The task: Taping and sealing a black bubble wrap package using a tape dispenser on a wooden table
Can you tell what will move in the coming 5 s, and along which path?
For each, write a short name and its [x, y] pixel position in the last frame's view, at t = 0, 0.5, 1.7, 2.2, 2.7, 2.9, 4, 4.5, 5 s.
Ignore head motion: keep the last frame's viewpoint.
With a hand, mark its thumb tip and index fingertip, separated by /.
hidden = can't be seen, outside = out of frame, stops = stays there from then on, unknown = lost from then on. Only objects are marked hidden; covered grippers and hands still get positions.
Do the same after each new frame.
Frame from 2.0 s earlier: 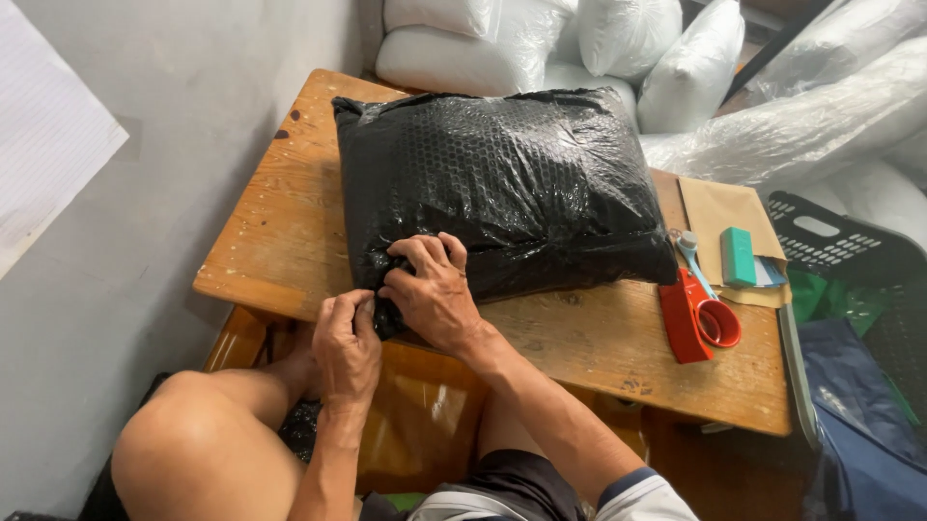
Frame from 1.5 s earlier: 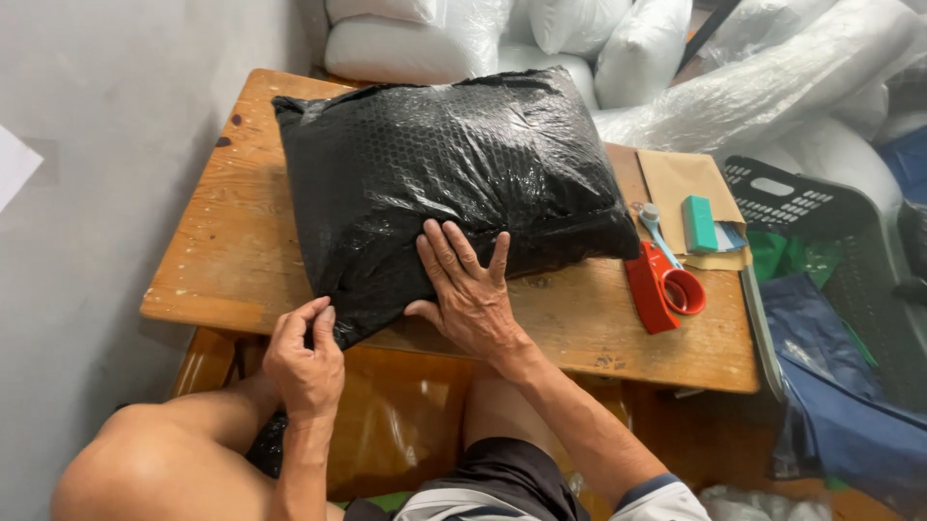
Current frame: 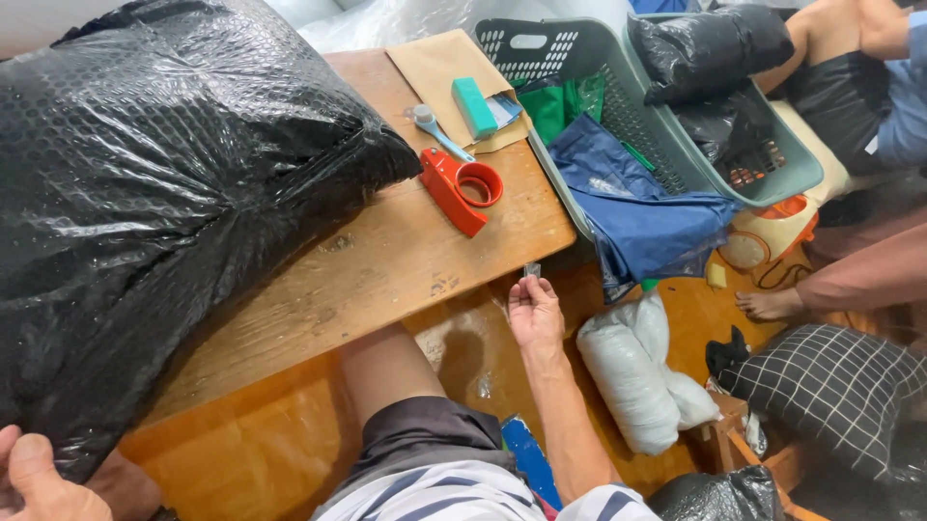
black bubble wrap package: [152, 195] [62, 253] outside outside outside outside stops
small piece of clear tape: [532, 271] [537, 271] [0, 475] outside [15, 503] [27, 495] [69, 465] [51, 464] [55, 383]
left hand: [29, 450]/[16, 439] [47, 452]/[32, 448] [16, 473]/[25, 475] [52, 461]/[43, 459] [3, 511]/outside [34, 495]/outside [72, 511]/[43, 489] outside outside
right hand: [533, 281]/[543, 282] [539, 284]/[554, 280] [18, 477]/outside [13, 447]/outside [53, 477]/outside [73, 479]/outside [90, 477]/[90, 476] [90, 454]/[88, 455] [118, 414]/[81, 372]

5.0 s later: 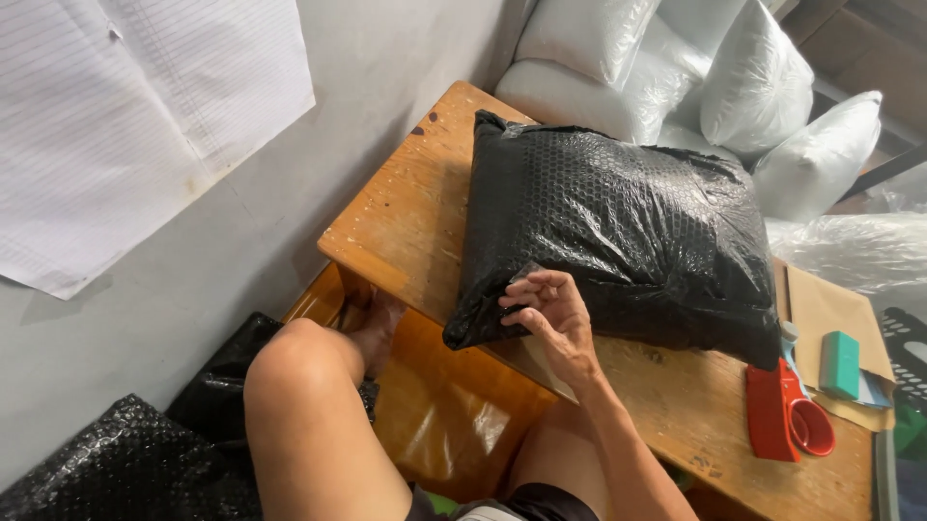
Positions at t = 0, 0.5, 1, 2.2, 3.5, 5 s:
small piece of clear tape: [524, 271] [518, 260] [492, 261] [497, 240] [517, 246] [483, 284]
left hand: [608, 517]/[580, 502] [492, 322]/[468, 298] [482, 299]/[457, 285] [474, 290]/[471, 291] [476, 286]/[476, 287] [472, 283]/[458, 275]
right hand: [527, 312]/[535, 277] [514, 297]/[536, 258] [495, 303]/[503, 266] [482, 277]/[504, 249] [500, 283]/[528, 253] [493, 292]/[495, 290]

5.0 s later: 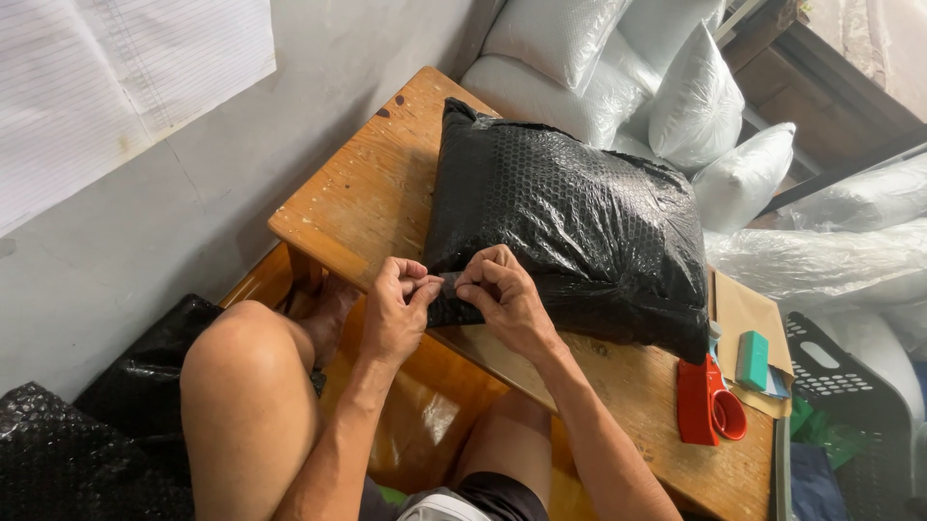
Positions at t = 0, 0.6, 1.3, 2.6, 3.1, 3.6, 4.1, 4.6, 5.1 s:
small piece of clear tape: [448, 284] [442, 281] [441, 279] [435, 285] [434, 280] [434, 281] [437, 281] [438, 270] [430, 273]
left hand: [436, 282]/[422, 274] [437, 285]/[424, 275] [444, 293]/[420, 278] [439, 297]/[418, 283] [428, 304]/[432, 290] [437, 289]/[428, 296] [440, 284]/[412, 278] [437, 266]/[425, 264] [425, 262]/[422, 262]
right hand: [458, 292]/[460, 290] [450, 289]/[451, 286] [443, 288]/[451, 277] [444, 289]/[454, 284] [443, 281]/[452, 277] [444, 283]/[457, 270] [436, 256]/[469, 252] [434, 268]/[465, 253] [434, 277]/[468, 253]

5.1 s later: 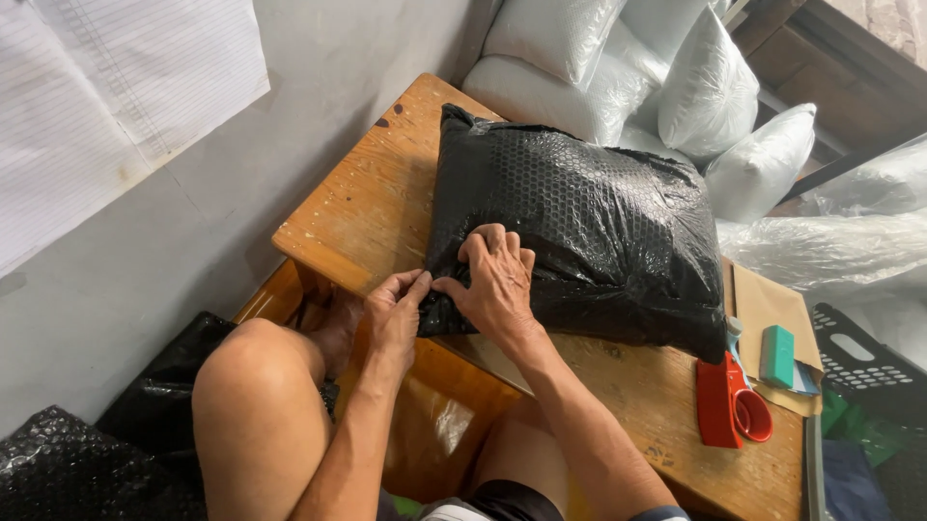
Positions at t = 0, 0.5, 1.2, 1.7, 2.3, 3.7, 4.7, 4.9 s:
black bubble wrap package: [574, 234] [577, 235] [578, 234] [579, 234] [580, 239] [562, 258] [577, 246] [587, 245]
left hand: [427, 274]/[424, 273] [440, 274]/[426, 272] [429, 276]/[421, 273] [443, 281]/[416, 275] [427, 281]/[410, 274] [480, 222]/[455, 203] [466, 221]/[461, 185] [529, 203]/[494, 140]
right hand: [435, 289]/[467, 263] [448, 290]/[468, 265] [443, 295]/[469, 258] [455, 293]/[468, 260] [457, 261]/[469, 260] [677, 296]/[688, 313] [714, 321]/[707, 309] [714, 283]/[739, 257]

